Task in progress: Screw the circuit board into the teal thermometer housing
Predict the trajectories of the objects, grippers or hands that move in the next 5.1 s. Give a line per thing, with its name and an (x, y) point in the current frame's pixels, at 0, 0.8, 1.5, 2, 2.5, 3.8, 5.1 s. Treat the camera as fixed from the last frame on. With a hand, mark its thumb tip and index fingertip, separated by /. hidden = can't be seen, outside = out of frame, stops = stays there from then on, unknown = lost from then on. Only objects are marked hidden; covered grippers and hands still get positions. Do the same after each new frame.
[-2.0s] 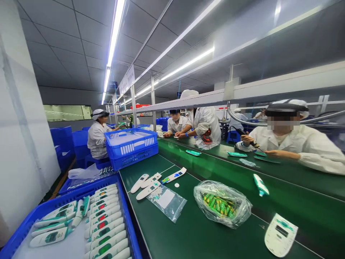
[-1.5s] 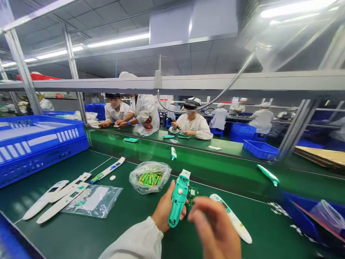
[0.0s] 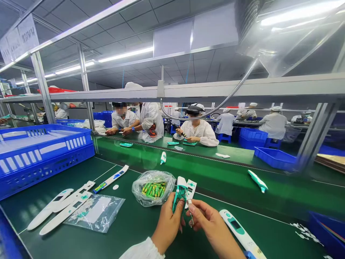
teal thermometer housing: (178, 199) (183, 218) (187, 224) (186, 223) (187, 223) (187, 221) (187, 227)
green circuit board with display: (184, 196) (190, 201) (192, 207) (191, 207) (191, 206) (190, 205) (190, 208)
left hand: (186, 197)/(184, 200) (188, 204)/(189, 198) (179, 195)/(200, 220) (179, 195)/(199, 220) (180, 195)/(198, 218) (180, 195)/(195, 216) (182, 197)/(199, 220)
right hand: (188, 203)/(184, 203) (187, 203)/(190, 202) (189, 209)/(189, 203) (189, 207)/(189, 202) (190, 207)/(189, 203) (189, 207)/(188, 202) (190, 213)/(190, 208)

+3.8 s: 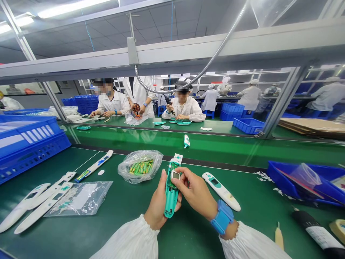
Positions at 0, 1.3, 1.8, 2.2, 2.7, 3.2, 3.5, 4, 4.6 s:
teal thermometer housing: (172, 190) (173, 194) (172, 188) (171, 182) (172, 188) (177, 192) stops
green circuit board with display: (175, 176) (175, 179) (175, 177) (175, 176) (175, 175) (179, 179) stops

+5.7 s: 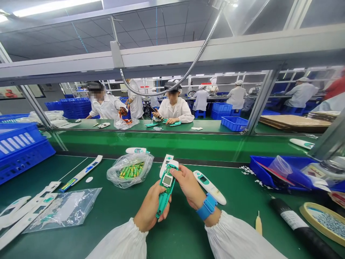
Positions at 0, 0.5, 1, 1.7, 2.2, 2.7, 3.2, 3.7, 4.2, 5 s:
teal thermometer housing: (166, 191) (166, 191) (163, 198) (162, 201) (162, 200) (172, 212) (173, 206) (171, 197) stops
green circuit board with display: (168, 179) (169, 179) (164, 187) (163, 188) (162, 187) (175, 195) (176, 191) (171, 184) (169, 183) (169, 183)
black electric screwdriver: (299, 227) (299, 227) (299, 227) (299, 227) (299, 227) (299, 227) outside (220, 164) (225, 166) (227, 172)
left hand: (166, 186)/(170, 193) (162, 181)/(171, 190) (164, 176)/(172, 190) (164, 176)/(169, 187) (163, 177)/(169, 185) (178, 186)/(183, 192) (186, 201)/(181, 199) (179, 188)/(177, 184) stops
right hand: (170, 167)/(169, 166) (170, 168)/(168, 168) (164, 174)/(164, 173) (168, 167)/(163, 174) (193, 154)/(191, 145) outside/(315, 231) outside (208, 157)/(212, 154) (214, 159)/(215, 154) (217, 167)/(215, 160)

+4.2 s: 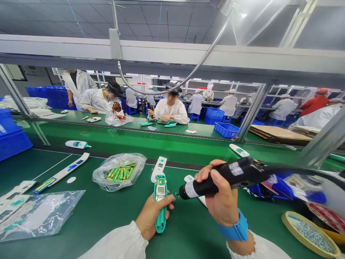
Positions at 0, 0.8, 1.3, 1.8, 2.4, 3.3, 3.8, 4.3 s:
teal thermometer housing: (161, 204) (161, 204) (161, 204) (161, 204) (162, 205) (166, 205) (167, 206) (169, 210)
green circuit board with display: (161, 189) (160, 189) (160, 189) (161, 189) (162, 190) (168, 190) (168, 191) (171, 195)
black electric screwdriver: (224, 178) (229, 188) (232, 190) (230, 188) (229, 190) (237, 190) (230, 190) (223, 193)
left hand: (173, 194)/(168, 192) (172, 195)/(169, 190) (172, 195)/(170, 192) (173, 195)/(170, 193) (175, 195)/(171, 194) (168, 198)/(174, 194) (169, 198)/(173, 197) (172, 203)/(174, 206)
right hand: (212, 169)/(213, 164) (216, 180)/(214, 171) (216, 185)/(215, 175) (215, 180)/(214, 171) (214, 185)/(214, 174) (220, 183)/(219, 172) (212, 184)/(212, 173) (204, 190)/(204, 182)

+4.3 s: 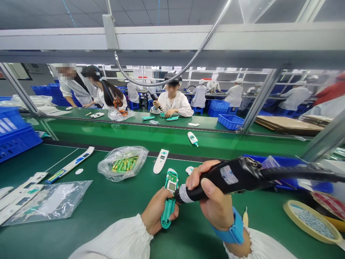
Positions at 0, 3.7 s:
left hand: (173, 192)/(175, 195) (177, 198)/(176, 188)

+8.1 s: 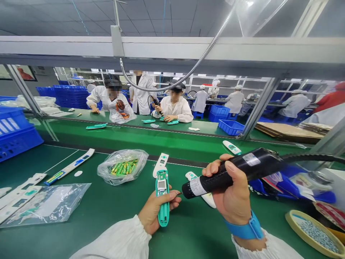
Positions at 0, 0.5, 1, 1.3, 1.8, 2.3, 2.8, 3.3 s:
teal thermometer housing: (163, 196) (163, 197) (164, 198) (164, 199) (164, 200) (164, 198) (173, 211) (172, 210)
green circuit board with display: (162, 183) (162, 184) (163, 184) (163, 185) (163, 186) (163, 185) (175, 197) (174, 197)
black electric screwdriver: (232, 174) (230, 176) (233, 177) (238, 182) (237, 189) (240, 188) (252, 183) (236, 181)
left hand: (175, 192)/(170, 186) (175, 192)/(170, 188) (174, 191)/(172, 187) (175, 192)/(173, 191) (175, 192)/(174, 194) (177, 193)/(174, 192) (190, 211)/(179, 209) (189, 211)/(180, 207)
right hand: (227, 161)/(224, 160) (225, 163)/(222, 159) (226, 165)/(224, 161) (225, 175)/(223, 167) (217, 186)/(216, 174) (220, 183)/(220, 173) (230, 178)/(231, 169) (217, 175)/(219, 166)

